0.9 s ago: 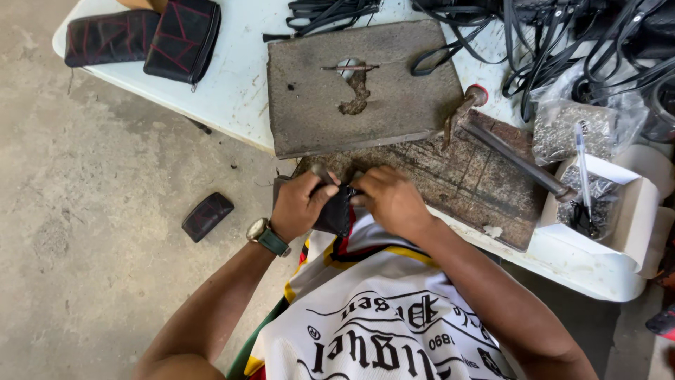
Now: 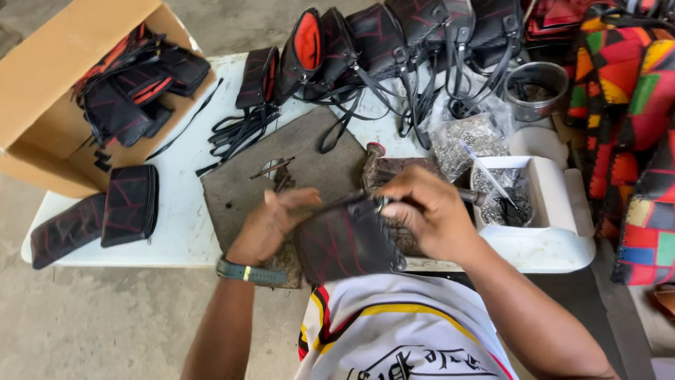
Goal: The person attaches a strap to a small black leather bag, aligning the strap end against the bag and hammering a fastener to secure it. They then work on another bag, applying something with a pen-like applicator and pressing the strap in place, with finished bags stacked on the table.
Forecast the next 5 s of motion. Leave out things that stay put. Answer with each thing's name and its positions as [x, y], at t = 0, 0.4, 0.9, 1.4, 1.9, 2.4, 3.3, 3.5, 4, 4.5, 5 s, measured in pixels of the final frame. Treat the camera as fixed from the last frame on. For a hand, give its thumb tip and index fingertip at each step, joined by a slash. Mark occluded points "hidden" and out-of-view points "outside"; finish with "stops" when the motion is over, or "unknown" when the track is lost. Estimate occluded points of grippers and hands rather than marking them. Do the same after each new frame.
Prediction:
black leather pouch with red stitching and wrist strap: [346, 241] [350, 203] [344, 198] [369, 195] [320, 204] [334, 210] [360, 45] outside [370, 21] [375, 33] [375, 33]
black leather pouch with red stitching and red lining: [130, 204] [130, 204] [130, 204] [130, 204] [130, 204] [130, 204] [130, 204] [130, 204] [130, 204] [127, 190] [170, 158]
left hand: [277, 194]/[304, 193] [304, 196]/[302, 186] [307, 188]/[303, 181] [327, 189]/[324, 182] [291, 189]/[282, 181] [305, 195]/[296, 182] [322, 201]/[313, 186] [333, 205]/[327, 195] [334, 205]/[328, 197] [158, 212]/[96, 203] [181, 189]/[148, 182]
right hand: [383, 213]/[382, 197] [429, 174]/[420, 157] [412, 203]/[408, 166] [426, 158]/[431, 158] [457, 169]/[473, 170] [415, 197]/[420, 155] [403, 101]/[412, 91] [409, 7]/[421, 2] [396, 48]/[414, 27] [440, 110]/[454, 83] [394, 148]/[400, 126]

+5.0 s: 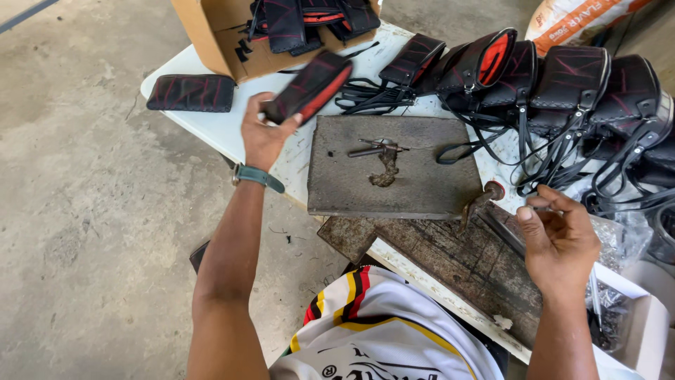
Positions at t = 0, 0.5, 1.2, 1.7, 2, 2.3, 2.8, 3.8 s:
black leather pouch with red stitching and red lining: [309, 90] [485, 209] [529, 214] [512, 223] [504, 215] [507, 236] [498, 215] [544, 242]
white pen: [595, 293] [595, 293] [595, 293] [595, 293] [611, 276] [627, 259] [589, 304] [596, 228]
left hand: [305, 122]/[285, 99] [426, 199]/[444, 181] [530, 224]/[534, 216] [505, 223]/[517, 215] [498, 216]/[516, 208] [490, 249]/[506, 239] [487, 219]/[505, 203] [528, 202]/[542, 219]
right hand: [524, 209]/[542, 192] [588, 222]/[561, 186] [554, 233]/[566, 223] [530, 232]/[550, 235] [600, 289]/[627, 279] [614, 297]/[621, 286] [595, 337]/[612, 320] [572, 238]/[580, 223]

